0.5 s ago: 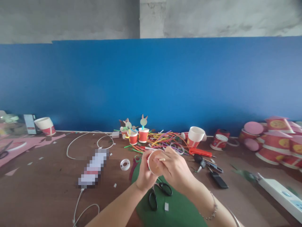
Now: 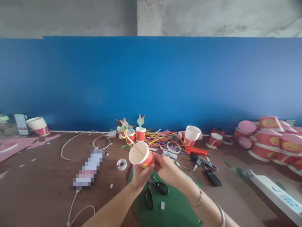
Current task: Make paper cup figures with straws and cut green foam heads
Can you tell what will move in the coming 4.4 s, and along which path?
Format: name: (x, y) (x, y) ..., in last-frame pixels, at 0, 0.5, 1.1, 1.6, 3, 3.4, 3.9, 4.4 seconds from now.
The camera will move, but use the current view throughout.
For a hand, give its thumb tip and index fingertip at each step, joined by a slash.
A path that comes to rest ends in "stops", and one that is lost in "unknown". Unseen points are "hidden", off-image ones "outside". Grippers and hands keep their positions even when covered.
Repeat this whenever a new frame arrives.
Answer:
red and white paper cup: (141, 155) (128, 146) (148, 153) (134, 156) stops
green straw: hidden (149, 156) hidden hidden (156, 148) (158, 157) (153, 160) (148, 158)
orange straw: hidden (160, 157) hidden hidden (160, 146) (159, 153) (157, 157) (152, 164)
left hand: (154, 163)/(151, 157) (139, 148)/(130, 143) (151, 160)/(145, 148) (151, 172)/(156, 164) (153, 160)/(153, 156) (153, 167)/(161, 158) (153, 164)/(158, 161) (150, 156)/(155, 155)
right hand: (155, 165)/(150, 166) (186, 161)/(184, 162) (148, 160)/(147, 146) unknown

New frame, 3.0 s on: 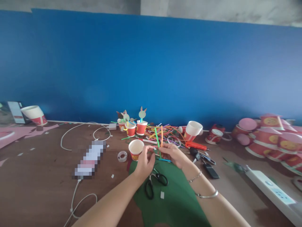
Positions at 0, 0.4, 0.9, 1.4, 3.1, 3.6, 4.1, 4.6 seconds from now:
green straw: (158, 142) (159, 151) (154, 153) (150, 151) (148, 156) (151, 155) (152, 158) (153, 160)
orange straw: (162, 140) (161, 146) (159, 150) (154, 157) (151, 158) (153, 159) (155, 161) (157, 163)
pale pink straw: hidden hidden hidden hidden hidden (171, 124) (163, 136) (155, 152)
left hand: (155, 154)/(155, 149) (155, 160)/(163, 152) (154, 157)/(160, 154) (153, 150)/(157, 149) (151, 153)/(152, 154) (154, 150)/(154, 152) (155, 147)/(154, 150) (156, 151)/(157, 149)
right hand: (158, 149)/(157, 151) (159, 156)/(159, 157) (159, 154)/(158, 158) (153, 164)/(157, 170) unknown

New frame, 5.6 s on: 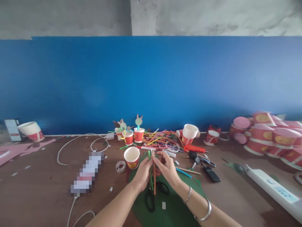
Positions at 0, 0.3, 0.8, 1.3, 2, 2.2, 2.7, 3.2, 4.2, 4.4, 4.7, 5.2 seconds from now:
orange straw: (155, 175) (154, 177) (155, 178) (156, 180) (160, 165) (167, 151) (181, 153) stops
red straw: (147, 148) (147, 148) (147, 148) (147, 148) (147, 148) (147, 148) (147, 148) (156, 172) (154, 177) stops
left hand: (155, 157)/(157, 157) (158, 160)/(158, 166) (160, 163)/(161, 168) (162, 165)/(163, 168) (158, 160)/(160, 163) (157, 160)/(159, 163) (156, 158)/(158, 160) (154, 156)/(154, 158) (157, 160)/(159, 165) (157, 160)/(160, 165) stops
right hand: (154, 158)/(155, 155) (154, 156)/(155, 164) (153, 159)/(155, 163) (155, 156)/(159, 161) (164, 146)/(160, 150) (168, 134)/(164, 139) (160, 148)/(157, 148) (154, 171)/(157, 175) (153, 153)/(151, 157) (154, 153)/(152, 157) (153, 154)/(152, 158) (155, 153)/(151, 156)

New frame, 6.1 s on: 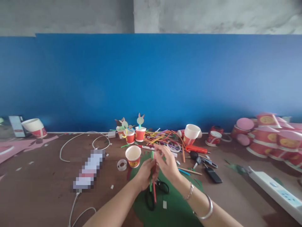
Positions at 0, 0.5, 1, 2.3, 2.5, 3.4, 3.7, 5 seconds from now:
green straw: (151, 172) (152, 164) hidden (148, 169) (148, 169) (149, 169) (150, 168) (150, 163)
red straw: (154, 178) (153, 166) hidden (151, 175) (151, 175) (152, 176) (153, 174) (154, 171)
clear tape roll: (122, 165) hidden hidden (158, 158) (159, 160) (158, 159) (158, 156) (159, 155)

